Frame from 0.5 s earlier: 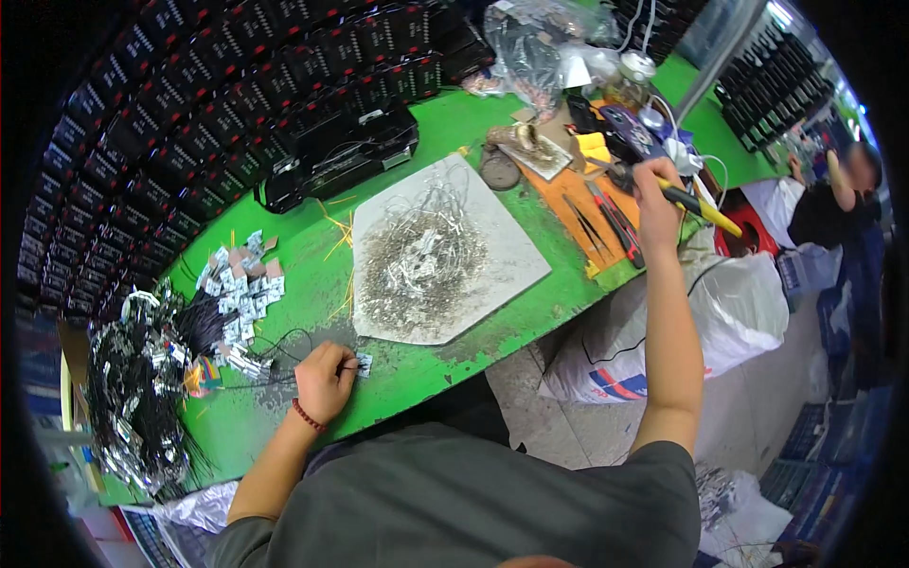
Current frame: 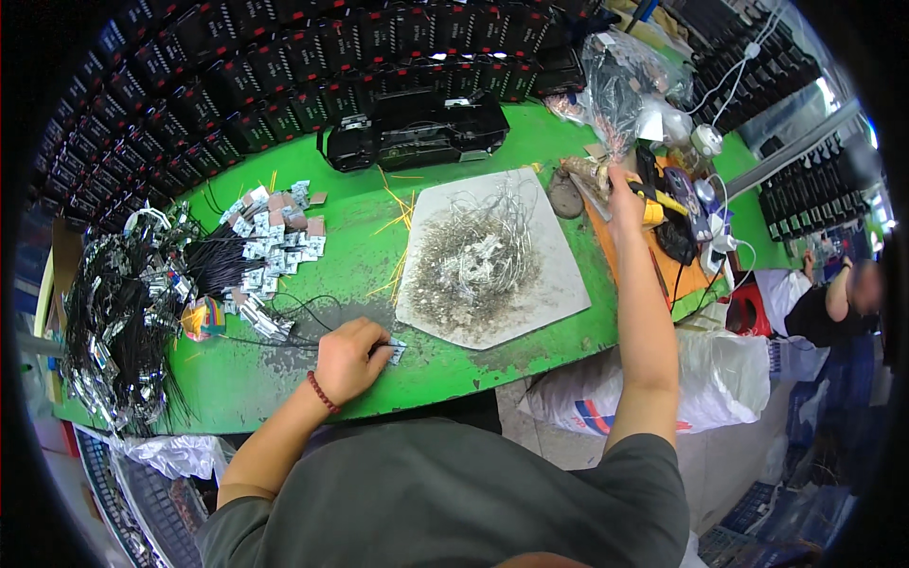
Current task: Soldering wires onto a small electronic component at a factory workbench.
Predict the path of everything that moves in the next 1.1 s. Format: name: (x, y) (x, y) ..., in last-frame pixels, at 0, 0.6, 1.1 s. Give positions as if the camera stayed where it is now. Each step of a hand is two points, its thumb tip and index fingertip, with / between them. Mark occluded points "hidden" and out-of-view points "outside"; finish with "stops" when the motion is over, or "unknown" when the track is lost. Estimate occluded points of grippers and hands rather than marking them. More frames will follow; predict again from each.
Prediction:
left hand: (386, 349)/(381, 343) (271, 408)/(261, 369) (279, 428)/(271, 400)
right hand: (617, 166)/(619, 177) (482, 393)/(469, 353) (483, 419)/(465, 377)

